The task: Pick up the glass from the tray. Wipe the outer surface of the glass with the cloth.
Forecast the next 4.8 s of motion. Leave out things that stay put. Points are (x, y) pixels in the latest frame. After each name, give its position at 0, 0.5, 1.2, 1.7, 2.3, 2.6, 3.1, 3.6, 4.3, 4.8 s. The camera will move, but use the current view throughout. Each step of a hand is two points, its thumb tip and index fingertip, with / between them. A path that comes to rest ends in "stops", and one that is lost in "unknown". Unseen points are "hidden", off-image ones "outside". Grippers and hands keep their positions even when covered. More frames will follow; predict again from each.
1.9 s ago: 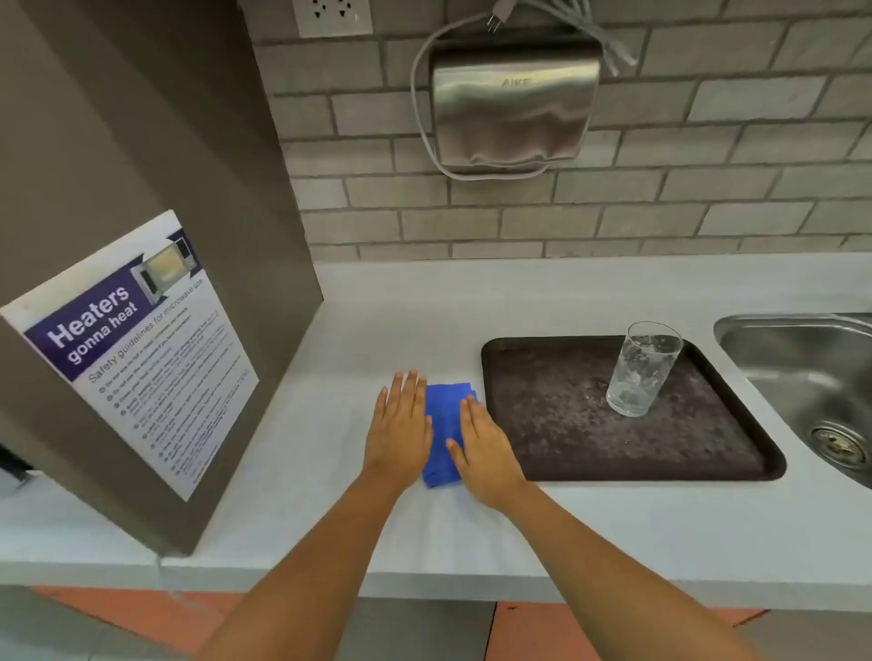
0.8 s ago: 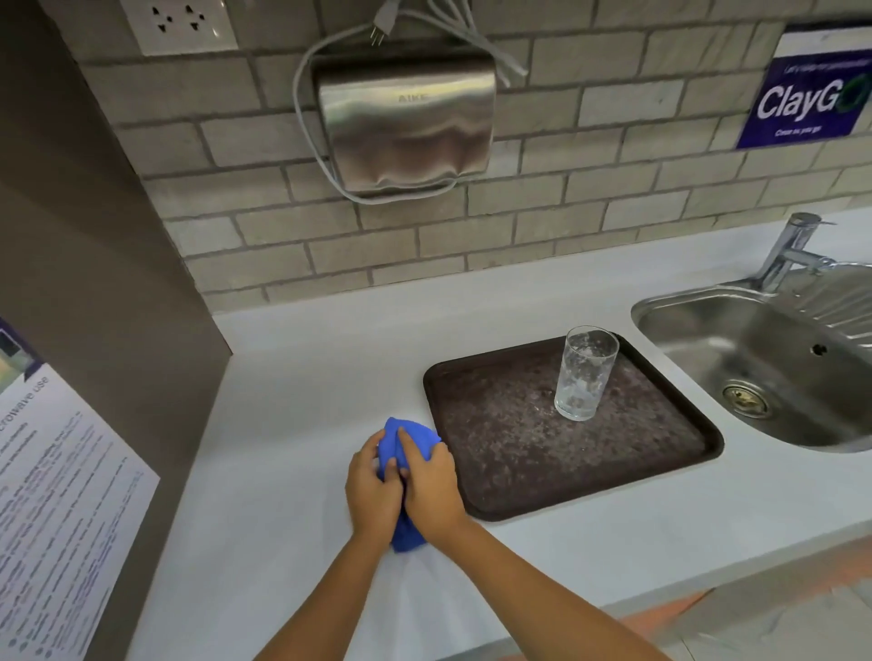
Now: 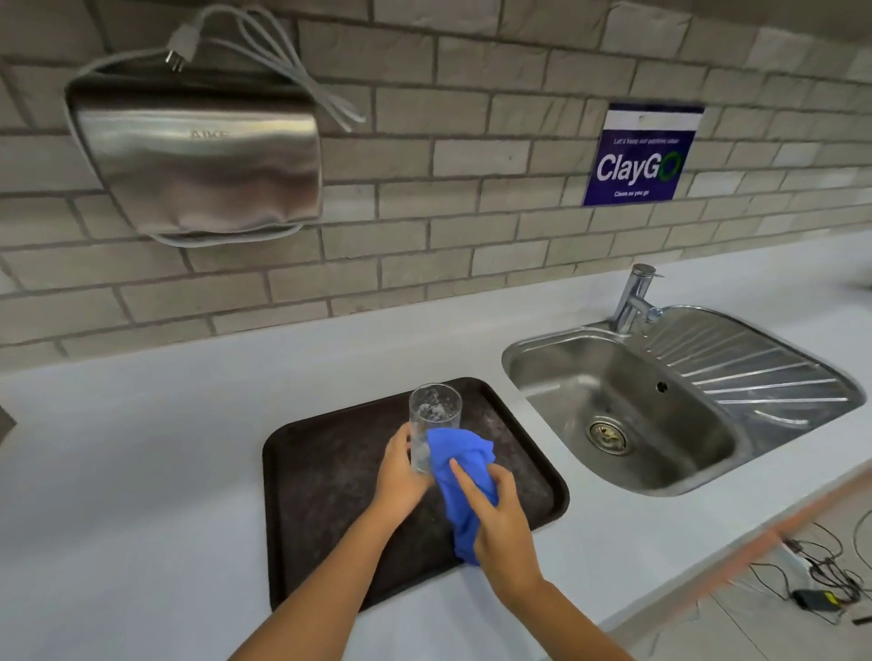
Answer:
blue cloth: (463, 484) (462, 472) (423, 440) (389, 438) (382, 454) (376, 450) (402, 464) (382, 466) (376, 479) (380, 489)
clear drinking glass: (433, 427) (425, 427) (387, 409) (363, 399) (355, 398) (350, 398) (383, 411) (355, 418) (345, 451) (349, 462)
left hand: (442, 459)/(437, 435) (441, 452)/(431, 422) (391, 412)/(402, 397) (372, 419)/(382, 400) unknown
right hand: (445, 490)/(463, 481) (433, 508)/(455, 473) (390, 434)/(424, 371) (372, 428)/(381, 382) (367, 428)/(371, 381) (362, 420)/(362, 371) (409, 410)/(417, 366) (378, 421)/(386, 378) (382, 425)/(379, 404) (384, 430)/(381, 412)

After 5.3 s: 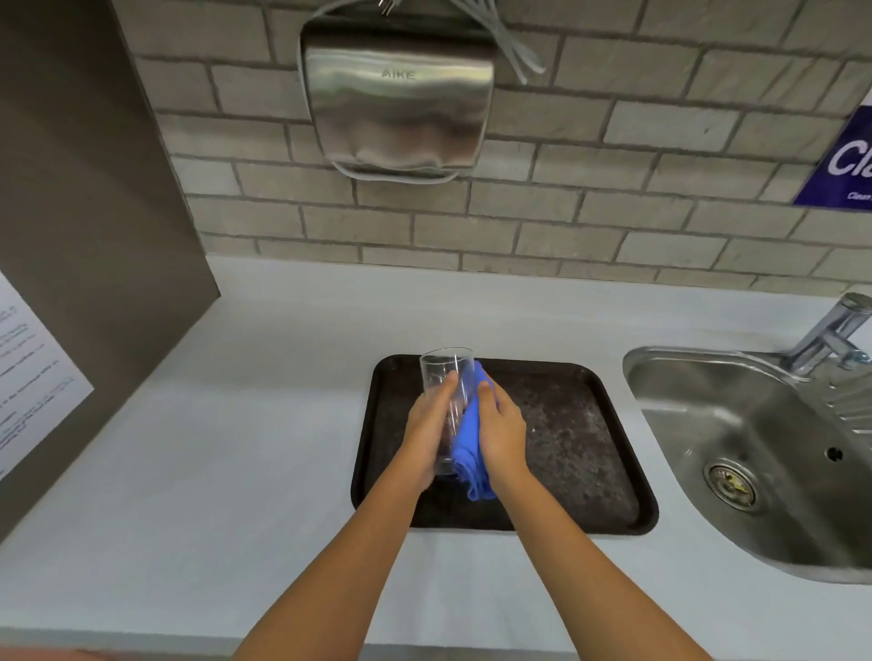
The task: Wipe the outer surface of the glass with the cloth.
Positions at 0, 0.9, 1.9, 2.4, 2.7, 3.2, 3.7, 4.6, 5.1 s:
blue cloth: (470, 433) (453, 426) (440, 423) (431, 423) (441, 404) (456, 397) (410, 403) (422, 405) (428, 399)
clear drinking glass: (447, 402) (448, 372) (418, 372) (419, 357) (414, 368) (421, 363) (403, 344) (413, 363) (410, 371)
left hand: (459, 376)/(471, 393) (470, 351)/(464, 359) (417, 333)/(448, 356) (435, 346)/(433, 355) (430, 344)/(444, 356) (426, 333)/(449, 349) (417, 338)/(429, 359) (408, 335)/(429, 353) (411, 332)/(438, 347)
right hand: (483, 385)/(474, 375) (461, 390)/(476, 358) (452, 370)/(438, 359) (446, 366)/(454, 342) (452, 350)/(442, 343) (452, 342)/(425, 354) (407, 375)/(414, 339) (440, 345)/(445, 333) (437, 344)/(439, 328)

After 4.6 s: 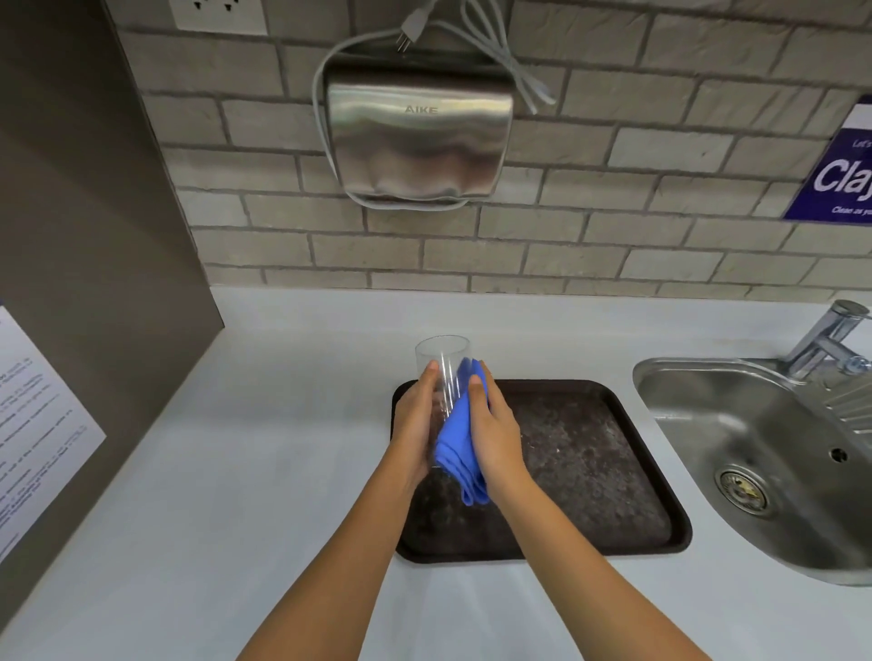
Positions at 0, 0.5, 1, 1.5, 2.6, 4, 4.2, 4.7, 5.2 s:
blue cloth: (459, 436) (464, 430) (476, 424) (459, 429) (473, 401) (478, 426) (485, 431) (508, 430) (498, 474)
clear drinking glass: (444, 393) (444, 402) (442, 395) (453, 387) (446, 384) (466, 372) (473, 379) (478, 381) (489, 380)
left hand: (439, 365)/(457, 381) (445, 363)/(468, 375) (425, 351)/(472, 366) (431, 356)/(458, 362) (442, 341)/(468, 353) (461, 344)/(475, 356) (468, 354)/(484, 369) (472, 356)/(489, 375) (479, 348)/(488, 361)
right hand: (475, 375)/(476, 361) (472, 374)/(470, 357) (478, 363)/(456, 365) (477, 379)/(488, 346) (478, 343)/(459, 347) (484, 386)/(497, 352) (485, 400)/(505, 363) (484, 435)/(514, 393) (490, 459)/(529, 428)

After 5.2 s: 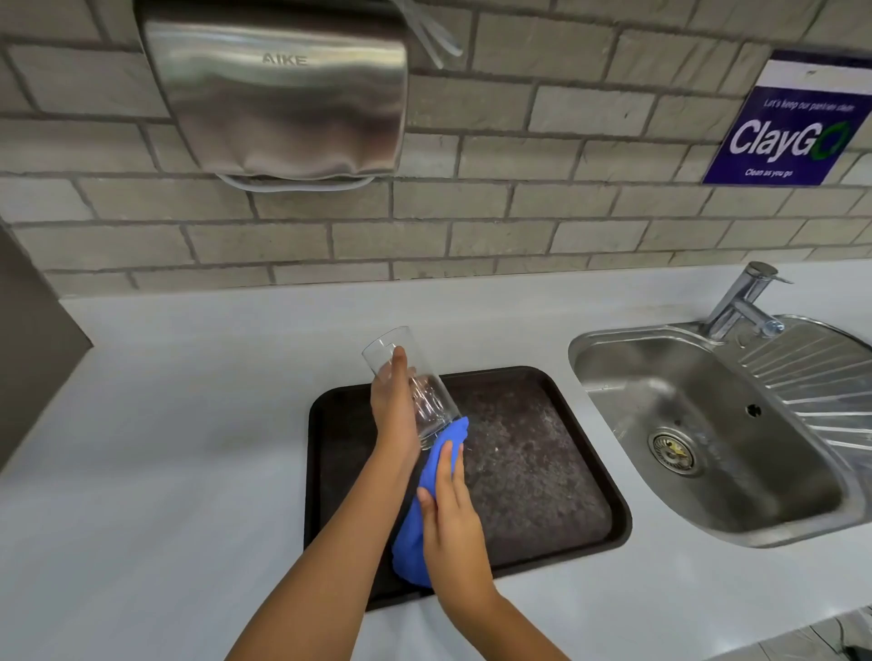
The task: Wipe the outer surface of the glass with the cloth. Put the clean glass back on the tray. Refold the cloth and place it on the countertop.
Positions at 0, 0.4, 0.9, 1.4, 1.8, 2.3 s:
blue cloth: (426, 502) (454, 486) (445, 497) (364, 484) (236, 535) (230, 527)
clear drinking glass: (413, 388) (429, 404) (434, 410) (439, 416) stops
left hand: (400, 351)/(413, 363) (442, 384)/(415, 365) unknown
right hand: (418, 484)/(458, 443) (451, 486)/(467, 437) (444, 507)/(453, 454) (362, 502)/(364, 447) (251, 485)/(228, 462) (263, 470)/(259, 432)

